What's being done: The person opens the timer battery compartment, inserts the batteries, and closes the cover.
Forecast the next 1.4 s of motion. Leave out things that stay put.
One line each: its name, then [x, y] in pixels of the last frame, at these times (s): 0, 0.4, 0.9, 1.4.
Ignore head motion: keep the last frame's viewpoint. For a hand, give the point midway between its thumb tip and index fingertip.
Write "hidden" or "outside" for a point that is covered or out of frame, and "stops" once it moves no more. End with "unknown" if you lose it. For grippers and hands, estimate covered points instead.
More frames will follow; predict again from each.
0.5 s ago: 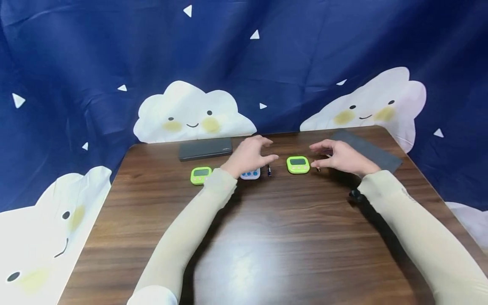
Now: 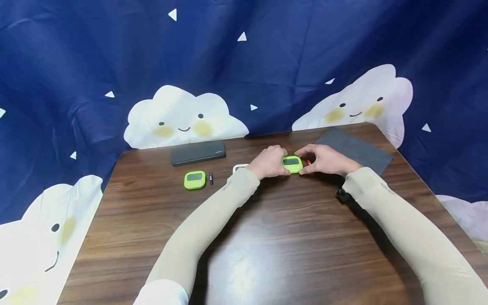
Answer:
green digital timer: [292, 164] [291, 164] [289, 159] [262, 138]
left hand: [293, 165] [290, 169] [290, 162] [263, 139]
right hand: [302, 163] [302, 165] [300, 160] [275, 139]

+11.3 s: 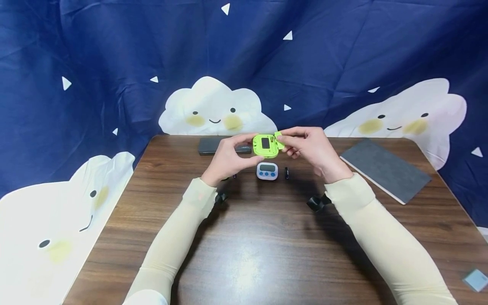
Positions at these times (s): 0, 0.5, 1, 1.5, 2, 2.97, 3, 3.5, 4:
green battery cover: [281, 141] [321, 165] [334, 200] [333, 203] stops
red battery: [337, 173] [337, 173] [337, 173] [337, 173] [337, 173] [335, 172] [335, 172] [333, 170] [292, 143]
right hand: [283, 137] [324, 160] [339, 196] [338, 200] [347, 184] [339, 174] [339, 174] [336, 170] [296, 146]

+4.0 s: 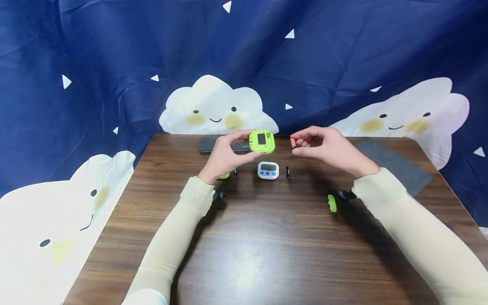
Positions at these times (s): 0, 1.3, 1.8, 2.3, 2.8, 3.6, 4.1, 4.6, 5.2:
red battery: [294, 142] [270, 140] stops
right hand: [298, 146] [277, 142] [278, 141] [276, 141] [277, 140] [330, 178] [338, 200] [336, 204] [338, 205]

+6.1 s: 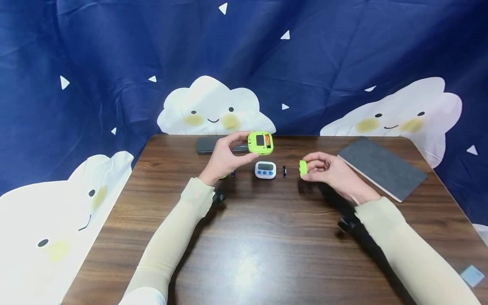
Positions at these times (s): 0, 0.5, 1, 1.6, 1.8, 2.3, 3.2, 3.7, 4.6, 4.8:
green battery cover: [303, 169] [272, 136] [267, 137] [266, 138] [266, 137] [265, 138] [268, 141] [266, 139] [264, 136] hidden
right hand: [308, 168] [279, 136] [274, 135] [273, 137] [274, 134] [276, 136] [278, 139] [275, 136] [270, 144] [271, 144]

